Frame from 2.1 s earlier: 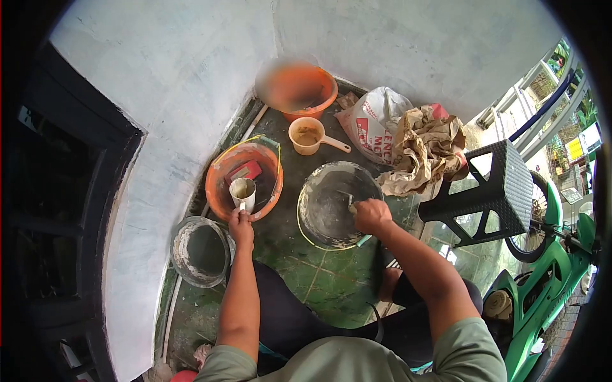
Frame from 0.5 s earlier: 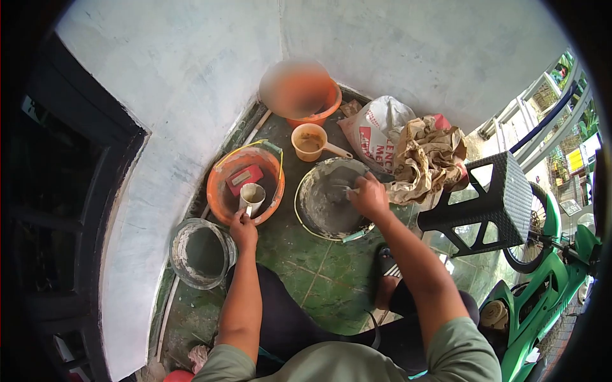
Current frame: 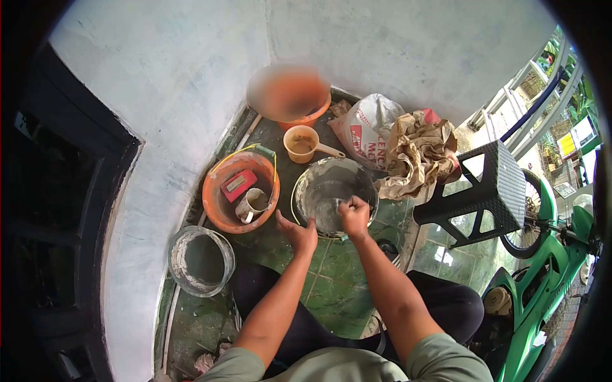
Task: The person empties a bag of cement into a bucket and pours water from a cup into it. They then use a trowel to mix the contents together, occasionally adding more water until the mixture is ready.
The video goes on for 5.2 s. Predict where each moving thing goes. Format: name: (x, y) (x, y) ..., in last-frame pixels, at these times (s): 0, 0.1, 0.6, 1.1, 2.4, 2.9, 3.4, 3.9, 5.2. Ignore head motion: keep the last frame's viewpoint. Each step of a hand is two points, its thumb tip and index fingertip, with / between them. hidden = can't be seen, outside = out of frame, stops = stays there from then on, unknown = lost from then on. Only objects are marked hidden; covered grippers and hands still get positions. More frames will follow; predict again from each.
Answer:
metal trowel: (339, 203) (339, 212) (337, 198) (331, 185) (347, 206) (336, 203) (331, 223) (340, 219) (337, 192)
cement-stained black mixing bucket: (335, 197) (333, 200) (318, 214) (323, 205) (320, 220) (319, 214) (319, 219) (315, 224) (313, 222)
left hand: (307, 216)/(283, 209) (312, 219)/(290, 215) (297, 223)/(287, 214) stops
right hand: (341, 205)/(345, 211) (340, 215)/(345, 221) (348, 191)/(349, 196) (340, 179)/(339, 181) (365, 192)/(362, 200) (352, 192)/(349, 197) (351, 217)/(350, 220) (350, 210)/(351, 212) (356, 177)/(354, 183)

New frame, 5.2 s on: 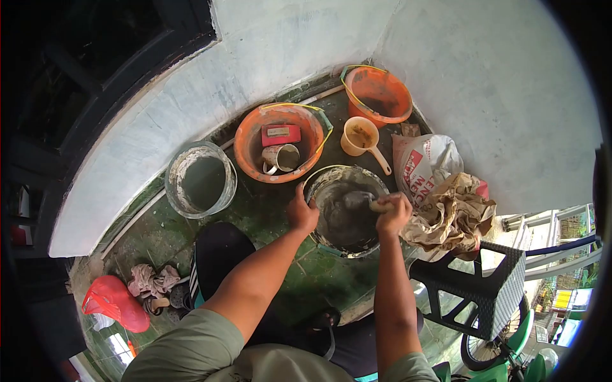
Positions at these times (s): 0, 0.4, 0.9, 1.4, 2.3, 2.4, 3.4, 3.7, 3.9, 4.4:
metal trowel: (368, 200) (356, 212) (359, 213) (365, 195) (343, 200) (348, 193) (368, 196) (350, 191) (361, 200) (361, 226)
right hand: (394, 197)/(389, 202) (377, 217)/(375, 221) (389, 209)/(380, 215) (387, 191)/(382, 197) (362, 194)/(354, 199) (364, 189)/(358, 195) (390, 196)/(387, 198) (362, 190)/(360, 194) (377, 198)/(372, 202) (390, 213)/(383, 216)

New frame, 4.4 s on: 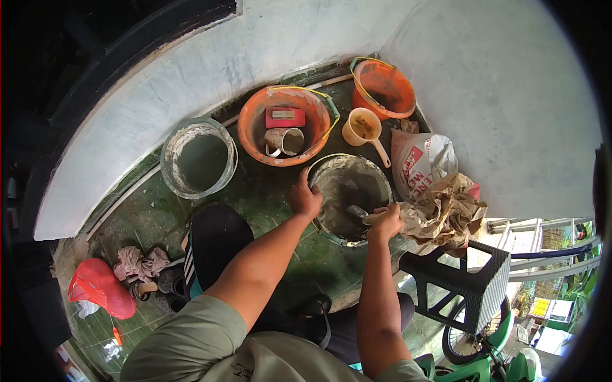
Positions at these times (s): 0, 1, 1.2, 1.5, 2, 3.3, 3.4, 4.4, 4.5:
metal trowel: (363, 215) (353, 221) (346, 224) (344, 211) (354, 213) (354, 207) (353, 211) (338, 218) (339, 224)
right hand: (392, 205)/(385, 207) (360, 231)/(363, 224) (351, 225)/(349, 229) (362, 216)/(354, 216) (361, 220)/(360, 214) (364, 211)/(362, 214) (361, 216)/(358, 221) (340, 226)/(342, 229) (348, 233)/(353, 234)

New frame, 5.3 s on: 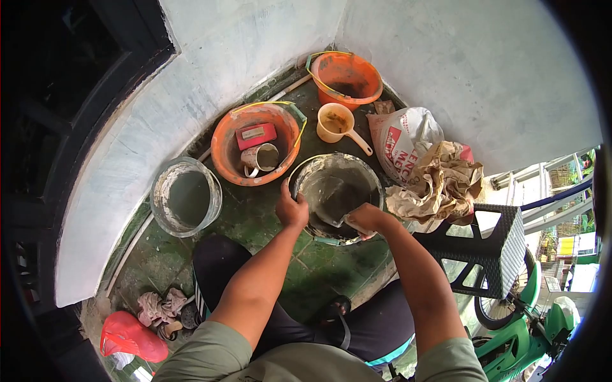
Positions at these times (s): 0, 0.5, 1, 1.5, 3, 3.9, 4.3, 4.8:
metal trowel: (340, 221) (352, 198) (352, 218) (341, 210) (343, 203) (342, 209) (338, 208) (351, 197)
right hand: (352, 226)/(357, 227) (362, 195)/(368, 205) (368, 218)/(374, 222) (354, 203)/(363, 203) (354, 208)/(350, 211) (359, 212)/(358, 217) (347, 212)/(352, 212) (363, 198)/(367, 197)

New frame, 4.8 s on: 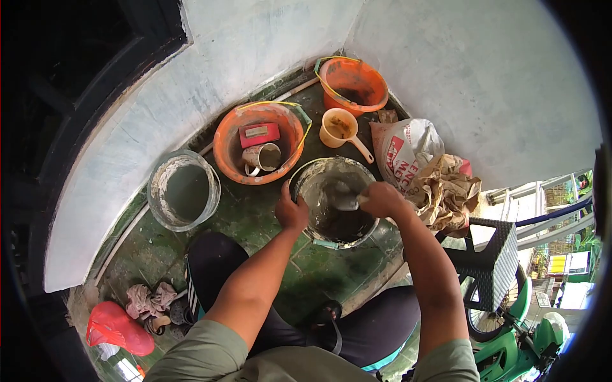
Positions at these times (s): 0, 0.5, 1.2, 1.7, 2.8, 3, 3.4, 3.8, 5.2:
metal trowel: (351, 202) (345, 225) (328, 223) (343, 198) (348, 195) (348, 216) (330, 209) (353, 206) (344, 198)
right hand: (363, 204)/(367, 204) (354, 226)/(359, 224) (343, 221)/(345, 229) (358, 203)/(360, 201) (365, 207)/(366, 205) (363, 224)/(367, 218) (341, 209)/(337, 217) (365, 217)/(364, 221) (353, 205)/(353, 206)

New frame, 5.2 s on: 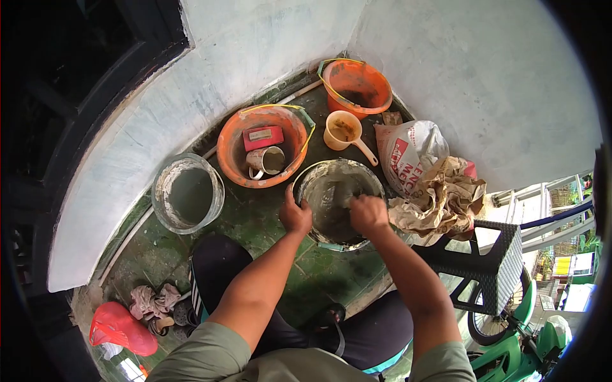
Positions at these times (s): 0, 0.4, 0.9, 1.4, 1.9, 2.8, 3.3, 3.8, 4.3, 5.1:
metal trowel: (347, 202) (360, 214) (347, 224) (336, 212) (353, 194) (343, 220) (358, 208) (362, 202) (341, 227) (354, 214)
left hand: (304, 200)/(291, 184) (304, 200)/(290, 184) (303, 200)/(290, 184) (303, 199)/(290, 183) (304, 199)/(290, 183) (304, 200)/(291, 184) (305, 199)/(291, 184) (304, 198)/(292, 187) (305, 203)/(297, 201) (303, 209)/(285, 192)
right hand: (356, 208)/(357, 209) (371, 226)/(371, 227) (362, 233)/(360, 233) (351, 224)/(346, 222) (358, 204)/(359, 204) (358, 231)/(356, 222) (373, 221)/(369, 220) (374, 216)/(371, 213) (352, 237)/(352, 228) (361, 229)/(363, 218)

